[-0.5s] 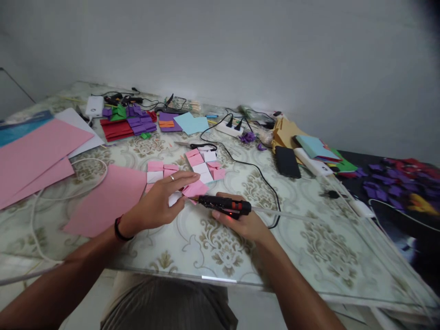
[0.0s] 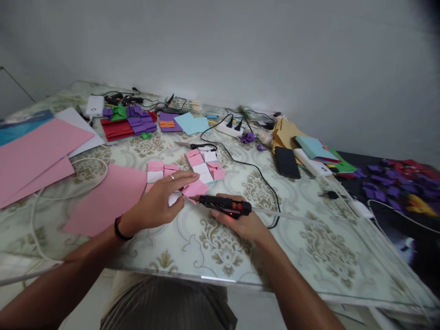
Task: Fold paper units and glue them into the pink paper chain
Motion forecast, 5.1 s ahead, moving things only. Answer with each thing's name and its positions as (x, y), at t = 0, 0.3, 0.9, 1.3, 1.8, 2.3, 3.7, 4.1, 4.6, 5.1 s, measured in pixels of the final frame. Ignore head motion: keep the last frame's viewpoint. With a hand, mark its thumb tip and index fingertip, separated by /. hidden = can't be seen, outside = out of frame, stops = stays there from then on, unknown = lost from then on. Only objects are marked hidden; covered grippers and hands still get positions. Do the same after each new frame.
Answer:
black hot glue gun: (225, 205) (227, 204) (230, 200) (233, 197) (232, 196) (239, 192) (241, 189) stops
left hand: (182, 196)/(201, 178) (182, 195)/(201, 178) (181, 194)/(200, 178) (182, 194)/(202, 178) (182, 194)/(201, 177) (184, 190)/(196, 174) (189, 190)/(193, 177) (196, 194)/(197, 192) (195, 197)/(192, 203) (200, 197)/(190, 204)
right hand: (210, 212)/(216, 215) (212, 210)/(217, 214) (215, 204)/(216, 206) (219, 200)/(222, 206) (218, 199)/(224, 205) (224, 195)/(228, 199) (217, 187)/(203, 185) (212, 191)/(200, 188) (196, 196)/(199, 199) (200, 194)/(201, 201)

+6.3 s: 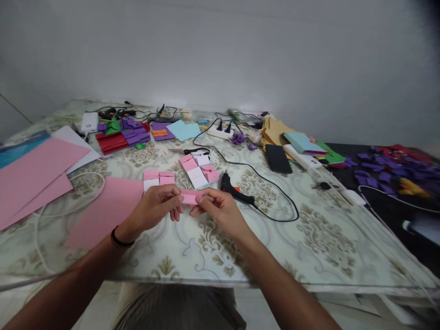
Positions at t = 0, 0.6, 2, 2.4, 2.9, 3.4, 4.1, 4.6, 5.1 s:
left hand: (187, 199)/(180, 207) (189, 206)/(194, 190) (186, 198)/(184, 199) (185, 199)/(182, 196) (187, 200)/(184, 208) (188, 200)/(184, 209) (185, 194)/(184, 209) (181, 195)/(185, 198) (186, 197)/(189, 198)
right hand: (195, 197)/(194, 202) (196, 196)/(197, 200) (194, 200)/(193, 198) (193, 199)/(195, 196) (192, 200)/(194, 206) (194, 198)/(199, 211) (193, 201)/(190, 200) (190, 207)/(188, 195) (206, 192)/(201, 184)

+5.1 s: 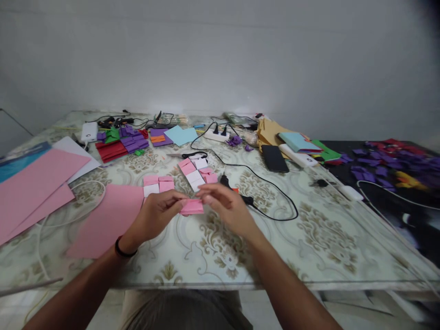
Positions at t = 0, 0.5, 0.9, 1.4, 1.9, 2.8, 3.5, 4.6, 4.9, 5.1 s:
black hot glue gun: (232, 191) (229, 192) (243, 180) (223, 207) (220, 209) (225, 205) (228, 202) (224, 206) (240, 182) (236, 187)
small folded pink paper unit: (192, 206) (189, 203) (189, 195) stops
left hand: (186, 201)/(189, 202) (178, 198)/(192, 197) (186, 205)/(191, 188) stops
right hand: (205, 195)/(201, 188) (237, 201)/(232, 191) (236, 191)/(237, 188) (209, 210)/(221, 216) (206, 214)/(220, 218) (209, 209)/(221, 215) (214, 205)/(224, 210) (210, 208)/(219, 213) (232, 188)/(236, 189) (235, 196)/(236, 189)

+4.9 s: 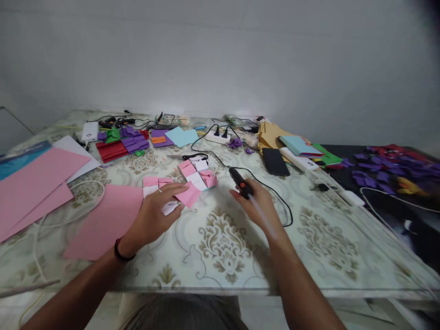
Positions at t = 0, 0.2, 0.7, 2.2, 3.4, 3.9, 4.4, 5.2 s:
black hot glue gun: (241, 184) (237, 189) hidden (233, 196) stops
small folded pink paper unit: (188, 194) (189, 195) (189, 197) (190, 200) (192, 206) (191, 209) (190, 206) (186, 208)
left hand: (181, 203)/(190, 189) (183, 204)/(191, 190) (179, 207)/(192, 191) (184, 213)/(197, 190) (186, 203)/(189, 200) (188, 207)/(187, 209) stops
right hand: (232, 191)/(236, 191) (235, 199)/(236, 191) (206, 198)/(201, 188) (200, 202)/(195, 196) (196, 202)/(197, 203) (190, 207)/(192, 206) stops

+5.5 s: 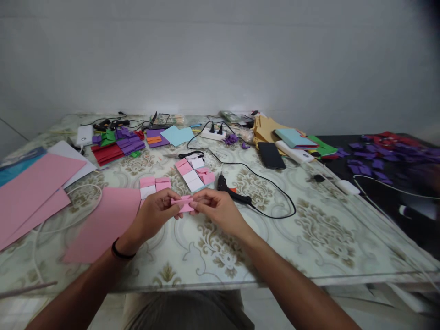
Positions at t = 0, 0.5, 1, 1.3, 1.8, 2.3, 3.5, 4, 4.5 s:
small folded pink paper unit: (184, 204) (187, 198) (184, 205) (185, 207) (186, 205) (190, 217) (184, 214) (181, 226) (185, 206)
left hand: (185, 204)/(181, 205) (178, 199)/(176, 201) (183, 205)/(183, 205) (182, 205)/(184, 206) (181, 203)/(182, 204) (185, 216)/(186, 220) (149, 179)/(154, 180) (143, 184)/(150, 185) (183, 206)/(184, 206)
right hand: (188, 203)/(190, 202) (193, 197)/(197, 197) (188, 206)/(190, 206) (187, 208)/(187, 208) (190, 204)/(189, 205) (194, 217)/(193, 219) (191, 214)/(189, 216) (190, 223)/(183, 226) (190, 207)/(186, 208)

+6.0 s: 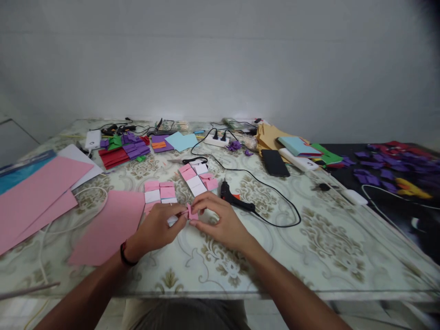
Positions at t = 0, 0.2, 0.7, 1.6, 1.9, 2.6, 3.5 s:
small folded pink paper unit: (191, 213) (191, 213) (194, 210) (193, 207) (184, 197) (194, 208) (192, 207)
left hand: (185, 213)/(182, 224) (184, 213)/(183, 223) (184, 210)/(186, 216) (187, 211)/(188, 216) (180, 203)/(181, 206) (187, 214)/(184, 216) (188, 212)/(182, 210)
right hand: (190, 221)/(192, 216) (190, 220)/(192, 215) (191, 217)/(191, 203) (194, 211)/(198, 213) (223, 200)/(221, 184) (193, 214)/(191, 203) (193, 208)/(192, 206)

